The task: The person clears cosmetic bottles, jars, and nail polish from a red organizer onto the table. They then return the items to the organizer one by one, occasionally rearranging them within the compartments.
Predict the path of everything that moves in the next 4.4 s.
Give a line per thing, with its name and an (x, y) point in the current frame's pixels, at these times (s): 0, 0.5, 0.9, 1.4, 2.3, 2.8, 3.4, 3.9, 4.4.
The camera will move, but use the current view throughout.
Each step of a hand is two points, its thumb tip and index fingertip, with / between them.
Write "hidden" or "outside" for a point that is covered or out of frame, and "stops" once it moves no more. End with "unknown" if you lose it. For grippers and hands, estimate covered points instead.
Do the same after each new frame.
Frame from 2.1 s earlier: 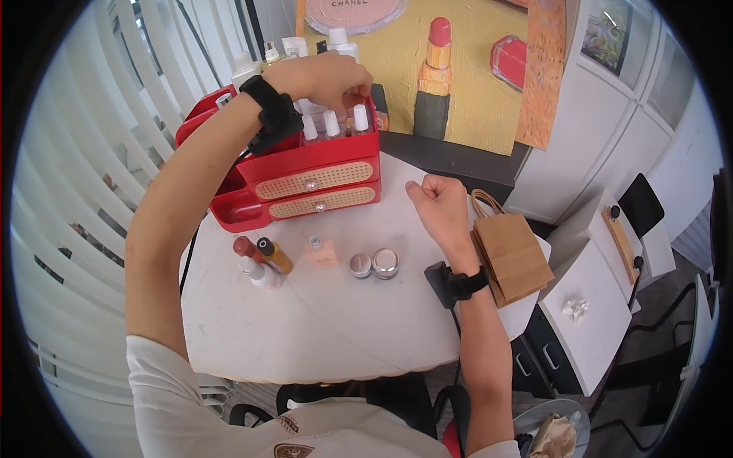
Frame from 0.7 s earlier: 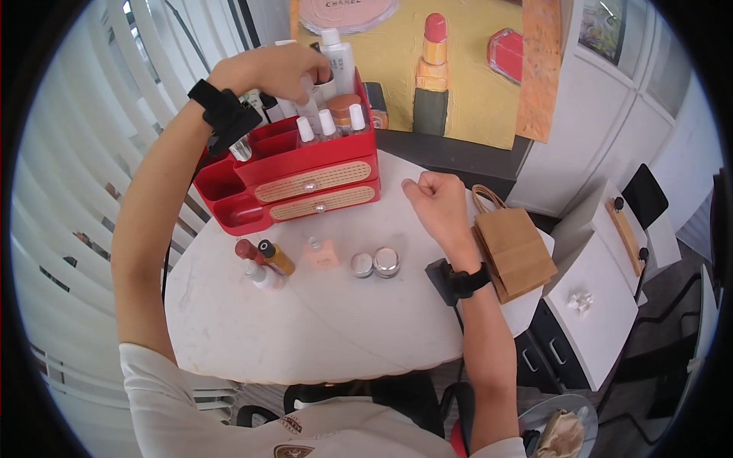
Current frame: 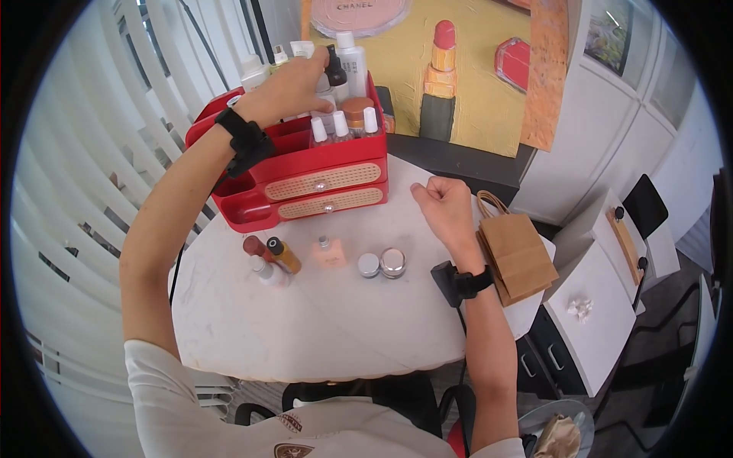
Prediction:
pink perfume bottle: (329, 252) (331, 253) (325, 216) (322, 96) (323, 114) stops
small white bottle with silver collar: (269, 273) (269, 273) (269, 273) (269, 273) (269, 273) (269, 273) (268, 269) (265, 271) (253, 265)
left hand: (325, 99)/(321, 63) (334, 244)/(327, 235) (320, 191)/(318, 188) (312, 74)/(312, 69) (302, 107)/(298, 93) (252, 287)/(265, 240) (270, 286)/(266, 263) (256, 282)/(262, 258) (249, 279)/(255, 253)

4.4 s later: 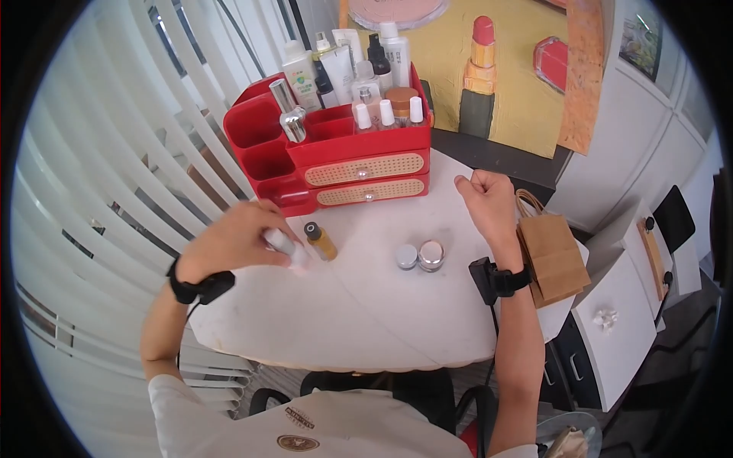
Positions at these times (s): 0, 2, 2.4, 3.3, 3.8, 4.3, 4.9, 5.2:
coral bottle with red cap: (289, 235) hidden hidden hidden hidden hidden (298, 104) (298, 104)
small white bottle with silver collar: (289, 248) (322, 109) (318, 104) stops
amber bottle with black cap: (321, 242) (321, 242) (321, 242) (313, 126) (343, 99) stops
wide jar with shiny silver lid: (431, 255) (431, 255) (431, 255) (431, 255) (431, 255) (431, 255) (394, 156) (335, 116)
left hand: (283, 263)/(292, 237) (318, 99)/(311, 82) (316, 72)/(306, 58) (297, 133)/(300, 99) (332, 100)/(338, 87) (420, 235)/(424, 218) (389, 166)/(378, 142) (334, 118)/(322, 110)

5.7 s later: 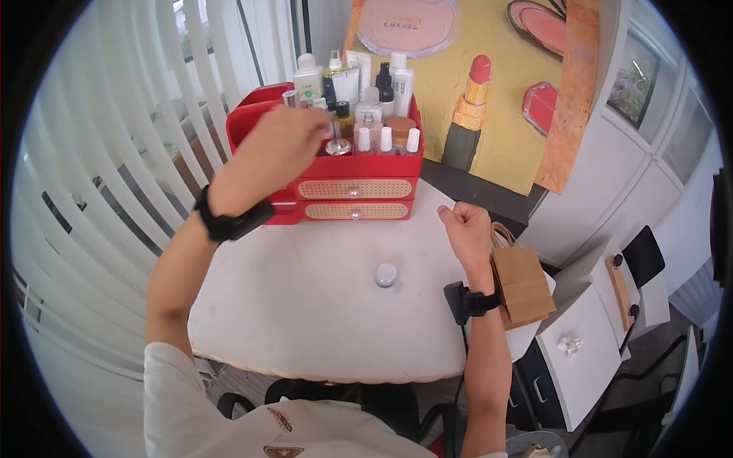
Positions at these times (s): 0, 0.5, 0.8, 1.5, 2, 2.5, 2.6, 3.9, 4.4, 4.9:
small blue jar with silver lid: (386, 275) (386, 275) (386, 275) (427, 132) (402, 114) stops
left hand: (320, 133)/(312, 131) (306, 151)/(290, 127) (310, 150)/(293, 130) (295, 147)/(284, 124) (250, 136)/(244, 109) (250, 140)/(246, 107) (253, 142)/(249, 108) (222, 174)/(250, 171) (224, 176)/(245, 172) (274, 228)/(266, 241)
right hand: (443, 208)/(463, 229) (384, 272)/(394, 255) (381, 290)/(383, 272) (417, 134)/(424, 119) (395, 118)/(405, 89) (405, 102)/(424, 80) (412, 100)/(434, 85) (432, 171)/(418, 174) (424, 172)/(415, 173) (416, 187)/(422, 176)

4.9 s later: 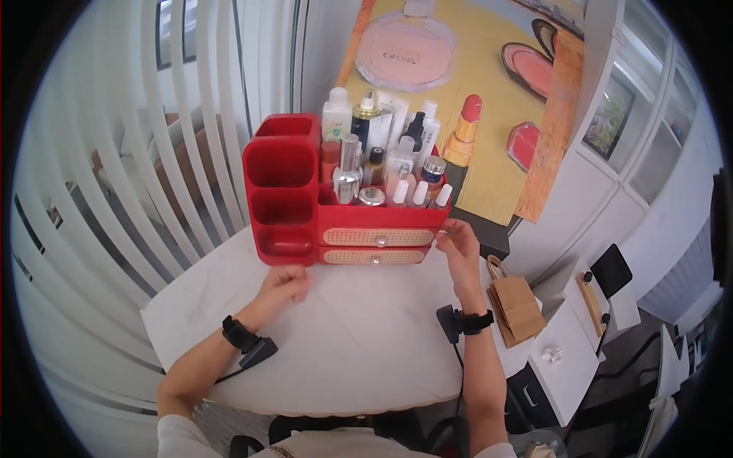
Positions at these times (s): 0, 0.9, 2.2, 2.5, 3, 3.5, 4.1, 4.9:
coral bottle with red cap: (330, 158) (330, 158) (330, 158) (330, 158) (330, 158) (331, 164) (320, 251) (296, 291)
glass bottle with tall silver pump: (347, 175) (347, 175) (321, 269) (307, 270) (310, 265) stops
left hand: (303, 275)/(294, 289) (284, 271)/(268, 278) (292, 267)/(274, 276) stops
right hand: (440, 234)/(443, 223) (383, 180)/(390, 165) (316, 262)/(324, 248) (306, 264)/(312, 247) (331, 220)/(340, 199) (326, 155)/(330, 139) (317, 235)/(322, 210) (300, 287)/(301, 275)

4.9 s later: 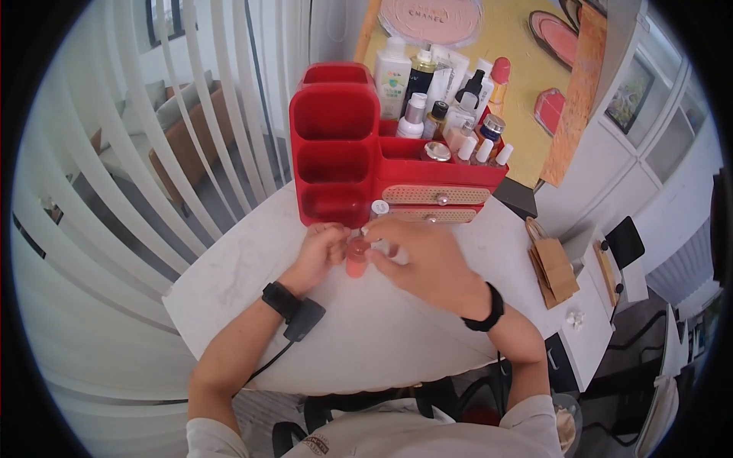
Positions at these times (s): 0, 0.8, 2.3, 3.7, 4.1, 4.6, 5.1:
small white bottle with silver collar: (412, 118) (414, 111) (385, 257) (385, 257) (385, 257) (389, 256) (391, 259)
amber bottle with black cap: (435, 119) hidden (433, 119) (367, 277) stops
glass bottle with tall silver pump: (377, 215) (377, 215) (377, 215) (377, 215) (377, 215) (371, 229) (373, 230)
left hand: (347, 227)/(329, 243) (347, 222)/(335, 247) (348, 221)/(336, 253) (340, 223)/(336, 241) (346, 293)/(357, 235) (379, 302)/(372, 234) (378, 305)/(379, 238)
right hand: (376, 252)/(378, 239) (414, 101)/(428, 74) (437, 110)/(445, 89) (407, 283)/(418, 257) (407, 283)/(404, 239) (396, 278)/(382, 227) (399, 282)/(384, 228)

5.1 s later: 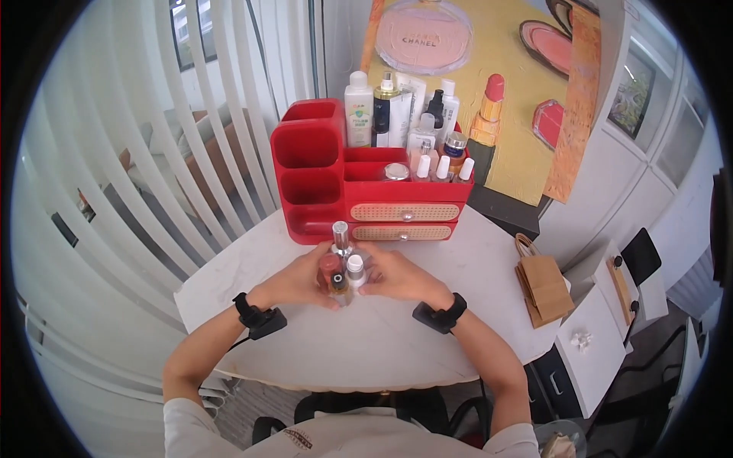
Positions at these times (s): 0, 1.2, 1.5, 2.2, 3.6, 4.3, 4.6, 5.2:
pink perfume bottle: (424, 157) (424, 157) (424, 157) (424, 157) (429, 134) (404, 276) stops
frosted clear square bottle: (423, 135) (420, 141) (423, 131) (414, 252) (400, 254) stops
left hand: (339, 309)/(346, 251) (292, 257)/(275, 257) (296, 259)/(278, 259) stops
right hand: (363, 291)/(352, 242) (416, 123)/(428, 111) (424, 108)/(438, 88) (418, 230)/(428, 204) (430, 120)/(437, 101) (405, 271)/(416, 241) (402, 270)/(422, 244) (399, 285)/(396, 244)

